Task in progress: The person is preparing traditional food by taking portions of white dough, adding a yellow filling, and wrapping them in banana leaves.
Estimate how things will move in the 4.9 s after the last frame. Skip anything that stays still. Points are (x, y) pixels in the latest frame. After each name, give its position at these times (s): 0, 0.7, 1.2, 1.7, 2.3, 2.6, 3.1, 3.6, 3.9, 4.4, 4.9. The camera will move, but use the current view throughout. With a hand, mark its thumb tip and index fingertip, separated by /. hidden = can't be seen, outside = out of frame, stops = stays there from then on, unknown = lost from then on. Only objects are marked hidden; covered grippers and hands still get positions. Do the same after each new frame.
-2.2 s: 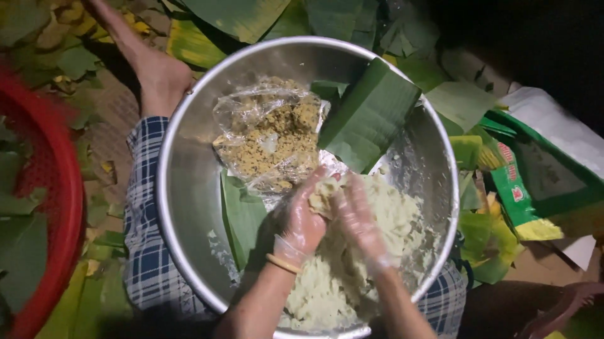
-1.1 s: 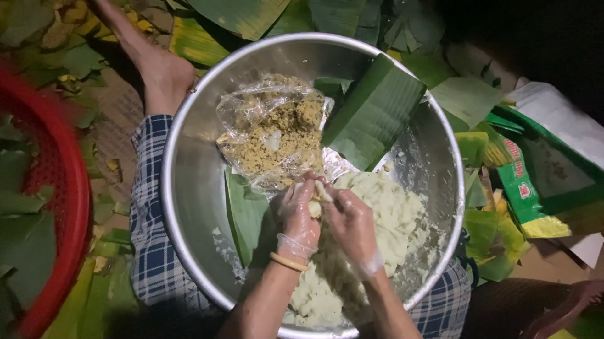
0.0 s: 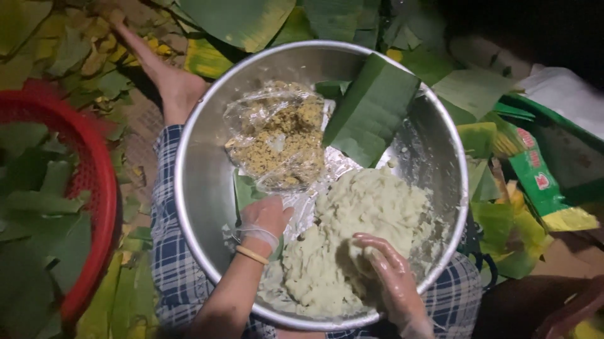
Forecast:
filled white dough portion: (361, 256) (366, 255) (360, 256) (346, 226) (302, 195) (301, 195) (303, 191) (314, 200) (316, 200) (308, 203) (298, 190)
small banana leaf wrapper: (251, 200) (325, 186) (306, 181) (311, 174) (293, 164) (288, 167) (292, 167) (304, 176) (311, 183) (309, 183) (297, 175)
left hand: (285, 209)/(276, 211) (296, 185)/(286, 145) (305, 181)/(308, 191) (305, 189)/(310, 177) (290, 179)/(294, 172) (294, 179)/(305, 175) (288, 176)/(303, 173) (312, 176)/(313, 192) (285, 171)/(309, 157) (291, 177)/(308, 180) (276, 174)/(300, 170)
right hand: (366, 256)/(358, 247) (365, 256)/(357, 241) (360, 257)/(350, 244) (352, 228)/(342, 209) (304, 211)/(301, 178) (304, 206)/(299, 170) (302, 224)/(294, 190) (314, 212)/(328, 181) (330, 208)/(334, 198) (318, 213)/(323, 192) (300, 236)/(293, 196)

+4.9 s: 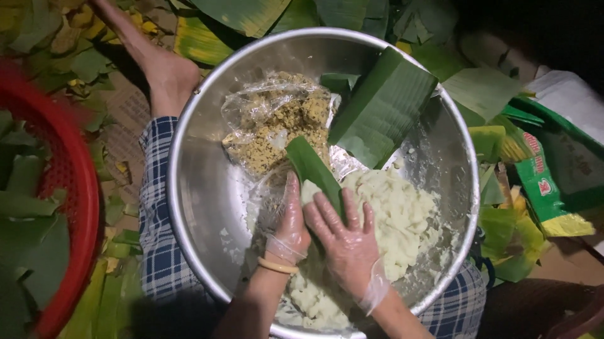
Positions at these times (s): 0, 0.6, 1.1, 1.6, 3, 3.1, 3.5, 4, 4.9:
filled white dough portion: (311, 196) (315, 213) (324, 210) hidden hidden hidden hidden hidden hidden
small banana leaf wrapper: (316, 184) (318, 189) (318, 190) (300, 191) (316, 201) (325, 204) (333, 205) (336, 204) (372, 231)
dark scissors: (480, 254) (480, 254) (480, 254) (480, 254) (480, 254) (480, 254) (480, 254) (483, 248) (466, 299)
left hand: (288, 179)/(310, 173) (307, 179)/(313, 174) (313, 183)/(311, 180) (294, 173)/(308, 180) (321, 186)/(323, 182) (332, 191)/(335, 186) (340, 195)/(340, 182) (342, 192)/(350, 190) (388, 246)/(385, 239)
right hand: (311, 245)/(307, 204) (338, 226)/(349, 192) (322, 219)/(327, 199) (302, 215)/(311, 185) (493, 254)/(490, 240) (510, 260)/(506, 248) (474, 268)/(486, 262) (472, 271)/(496, 248) (453, 323)/(464, 302)

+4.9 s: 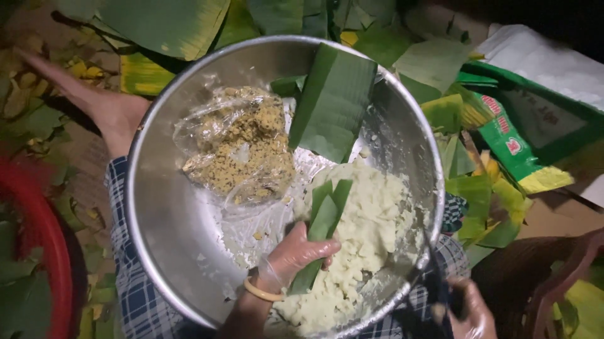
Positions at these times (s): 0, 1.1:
dark scissors: (437, 281) (464, 219)
left hand: (337, 246)/(337, 239) (298, 198)/(305, 216)
right hand: (433, 307)/(442, 283) (401, 244)/(401, 225)

